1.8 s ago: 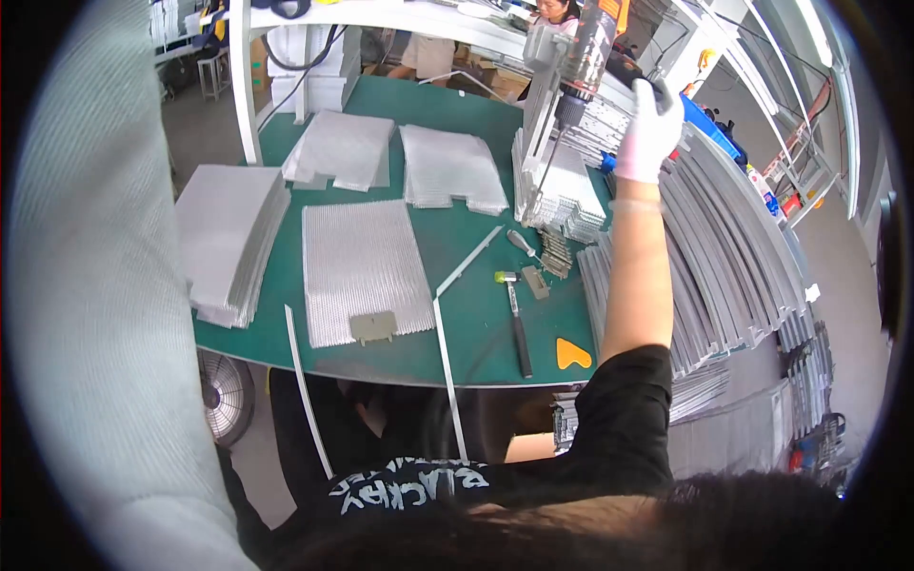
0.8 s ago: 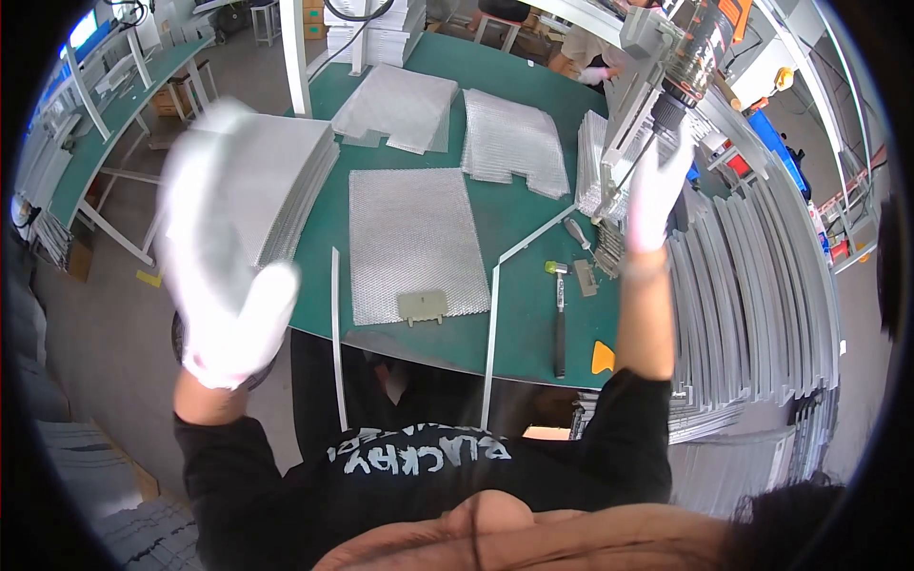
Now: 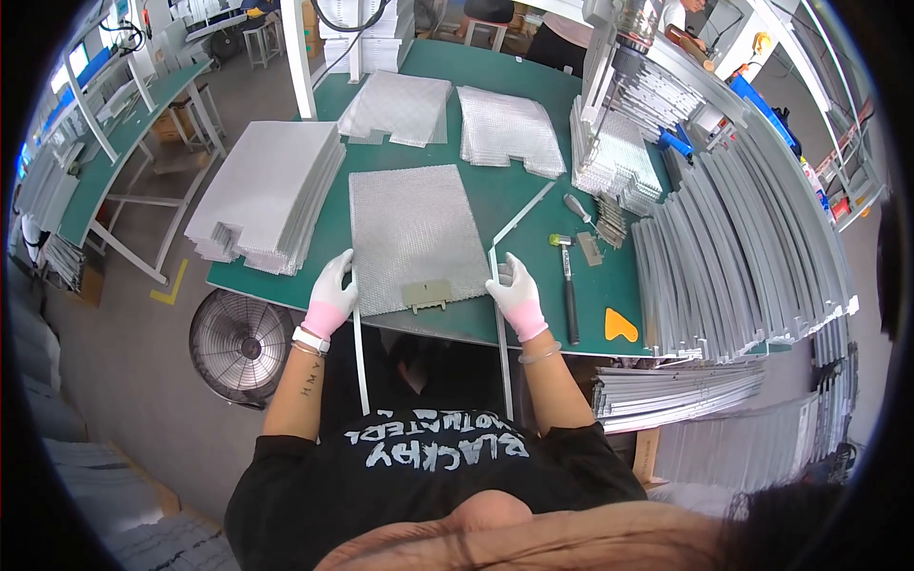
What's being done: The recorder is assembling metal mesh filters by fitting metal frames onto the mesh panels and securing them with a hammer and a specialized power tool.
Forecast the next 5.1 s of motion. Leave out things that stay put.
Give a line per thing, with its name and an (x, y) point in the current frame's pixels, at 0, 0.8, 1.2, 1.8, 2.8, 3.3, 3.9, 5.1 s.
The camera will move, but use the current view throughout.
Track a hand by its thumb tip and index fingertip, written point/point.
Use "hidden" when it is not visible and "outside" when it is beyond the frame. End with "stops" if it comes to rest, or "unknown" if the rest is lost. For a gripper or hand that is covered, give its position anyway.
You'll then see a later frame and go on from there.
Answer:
metal mesh panel with latch: (417, 238) (426, 244) (425, 222) (418, 219) (418, 202) (417, 175) (363, 93) (514, 27)
bent metal frame strip: (501, 335) (505, 349) (499, 351) (495, 345) (499, 350) (506, 367) (471, 363) (544, 283)
left hand: (353, 282)/(350, 252) (477, 285)/(491, 284) (470, 267)/(485, 267) (476, 264)/(486, 268) (356, 282)/(351, 246) (335, 313)/(306, 260) (268, 358)/(251, 311) (333, 201)/(335, 180)
right hand: (490, 282)/(509, 254) (495, 290)/(509, 264) (490, 293)/(496, 267) (486, 292)/(488, 267) (487, 269)/(489, 265) (506, 284)/(506, 262) (479, 288)/(474, 256) (552, 221)/(563, 186)

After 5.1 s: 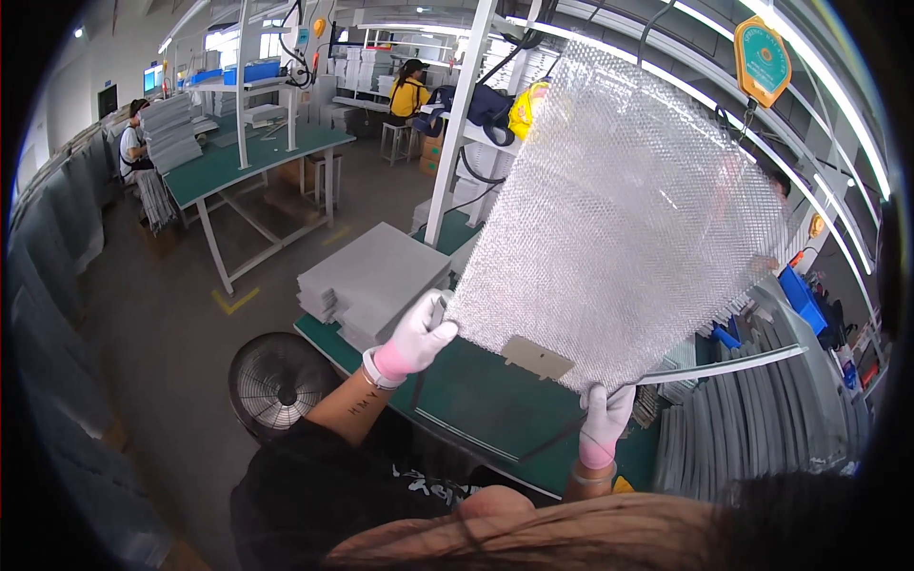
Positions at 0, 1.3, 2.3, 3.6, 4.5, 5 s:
metal mesh panel with latch: (611, 231) (560, 320) (505, 393) (476, 488) (474, 490) (506, 439)
bent metal frame strip: (578, 425) (581, 420) (594, 423) (556, 473) (555, 481) (576, 423)
left hand: (452, 322)/(455, 307) (458, 375)/(458, 363) (445, 381)/(451, 368) (430, 424)/(437, 423) (504, 451)/(518, 445) (369, 396)/(442, 404)
right hand: (597, 386)/(612, 363) (559, 423)/(565, 408) (556, 425)/(561, 414) (561, 539)/(565, 528) (560, 522)/(575, 530) (580, 471)/(586, 476)

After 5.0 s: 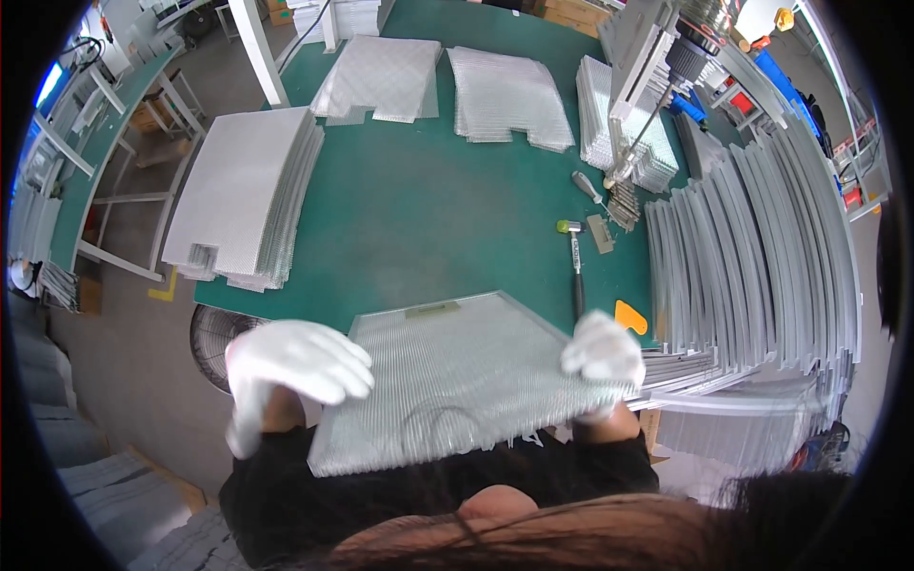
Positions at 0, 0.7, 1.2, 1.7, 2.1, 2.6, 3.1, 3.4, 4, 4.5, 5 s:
metal mesh panel with latch: (460, 383) (451, 378) (447, 403) (440, 341) (452, 247) (439, 265) (436, 254) (437, 263) (426, 297) (404, 296) (415, 275)
bent metal frame strip: (557, 331) (547, 334) (541, 357) (534, 315) (562, 259) (542, 274) (545, 271) (550, 280) (532, 322) (512, 329) (528, 316)
left hand: (268, 400)/(354, 366) (334, 426)/(361, 417) (384, 341)/(401, 319) (346, 375)/(343, 357) (350, 234)/(344, 216) (350, 259)/(345, 246) (335, 232)/(334, 224) (334, 232)/(335, 223) (346, 262)/(346, 242) (355, 247)/(315, 209) (365, 204)/(306, 171)
right hand: (576, 396)/(587, 383) (574, 404)/(592, 393) (564, 447)/(558, 438) (568, 356)/(579, 321) (476, 288)/(556, 258) (589, 243)/(584, 228) (564, 221)/(630, 155) (588, 231)/(572, 179) (538, 273)/(485, 254) (461, 261)/(393, 241) (470, 232)/(388, 198)

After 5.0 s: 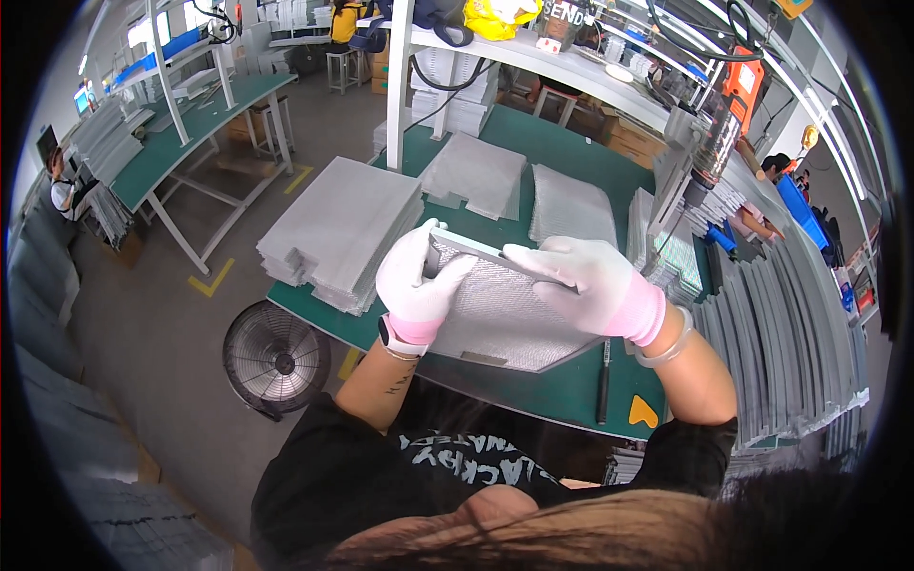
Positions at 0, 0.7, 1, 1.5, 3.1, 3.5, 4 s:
metal mesh panel with latch: (503, 314) (494, 311) (498, 313) (494, 314) (489, 320) (509, 282) (480, 290)
bent metal frame strip: (578, 351) (575, 350) (584, 345) (583, 345) (564, 349) (589, 311) (489, 265)
small hammer with black handle: (604, 374) (604, 374) (604, 374) (604, 374) (604, 374) (604, 374) (628, 380)
left hand: (469, 260)/(434, 223) (439, 256)/(424, 222) (436, 258)/(430, 227) (434, 261)/(430, 237) (454, 286)/(432, 258) (445, 223)/(445, 196) (580, 330)/(590, 322)
right hand: (548, 288)/(509, 252) (547, 283)/(508, 252) (540, 280)/(503, 248) (516, 284)/(479, 250) (513, 294)/(486, 269) (604, 368)/(622, 349) (615, 416)/(626, 390)

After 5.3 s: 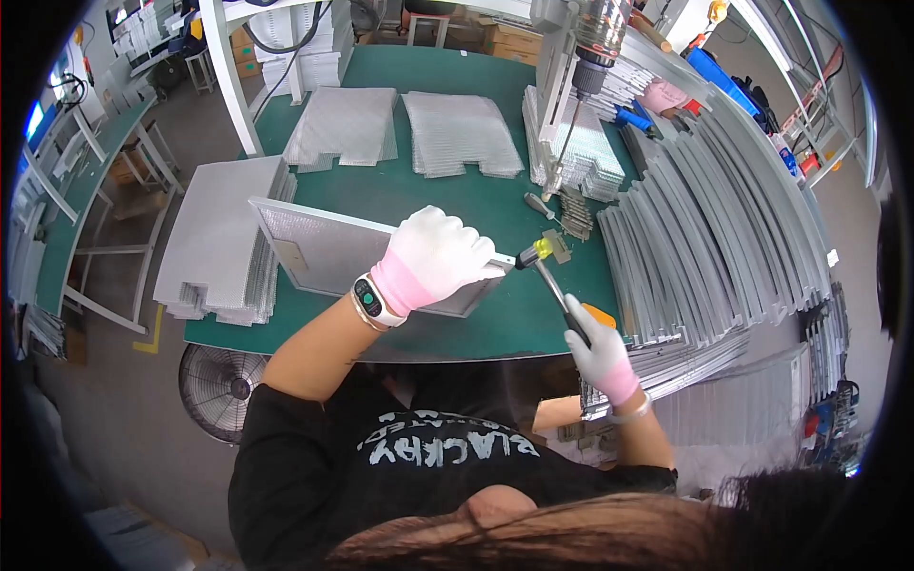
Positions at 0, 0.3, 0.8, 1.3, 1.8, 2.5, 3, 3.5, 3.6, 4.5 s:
metal mesh panel with latch: (357, 258) (365, 258) (364, 253) (369, 245) (363, 241) (363, 245) (364, 243) (361, 247) stops
bent metal frame strip: (360, 224) (369, 220) (370, 213) (377, 204) (369, 202) (371, 201) (373, 199) (369, 210) (367, 215) (366, 219)
small hammer with black handle: (558, 298) (529, 312) stops
orange power screwdriver with gray screw feeder: (594, 40) (594, 40) (590, 46) (680, 78) (564, 133) (570, 159) (574, 171) (608, 151) (627, 139) (536, 122)
left hand: (494, 269)/(468, 258) (502, 276)/(477, 260) (516, 256)/(489, 250) (515, 246)/(495, 247) (507, 277)/(506, 239) (513, 268)/(505, 238) (521, 281)/(508, 236) (511, 291)/(503, 253) (521, 291)/(503, 254) (516, 261)/(515, 246)
right hand: (571, 336)/(572, 296) (559, 268)/(570, 232) outside (718, 6)/outside (659, 86)/(619, 41) (637, 138)/(610, 90) (633, 156)/(609, 104) (704, 121)/(664, 66) (718, 109)/(680, 58) (606, 81)/(529, 32)

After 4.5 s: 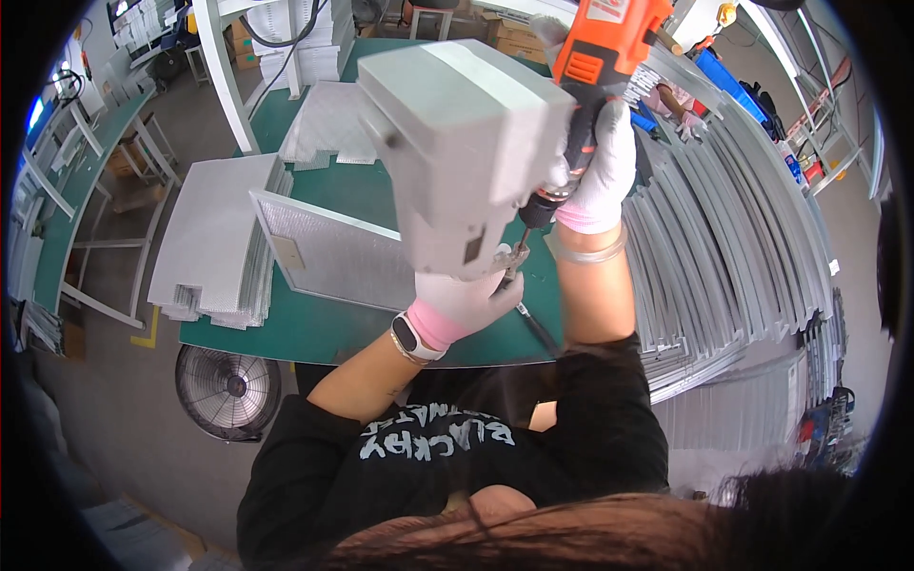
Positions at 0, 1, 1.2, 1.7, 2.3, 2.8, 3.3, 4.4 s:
metal mesh panel with latch: (354, 260) (354, 260) (359, 269) (362, 334) (405, 374) (467, 431) (479, 433) (483, 424)
bent metal frame strip: (360, 226) (346, 221) (368, 237) (295, 362) (340, 425) (483, 409) (495, 418) (494, 405)
orange power screwdriver with gray screw feeder: (543, 136) (536, 186) (593, 139) (550, 155) (539, 180) (491, 250) (480, 305) (577, 234)
left hand: (516, 271)/(516, 256) (502, 292)/(505, 256) (503, 295)/(484, 297) (352, 449)/(352, 442) (377, 307)/(373, 299) (448, 411)/(437, 391) (461, 419)/(469, 391) (457, 407)/(462, 382)
right hand: (624, 91)/(537, 30) (637, 137)/(514, 58) (685, 92)/(614, 27) (665, 101)/(585, 27) (641, 129)/(571, 59) (641, 169)/(531, 89) (630, 279)/(494, 183) (710, 203)/(619, 102)

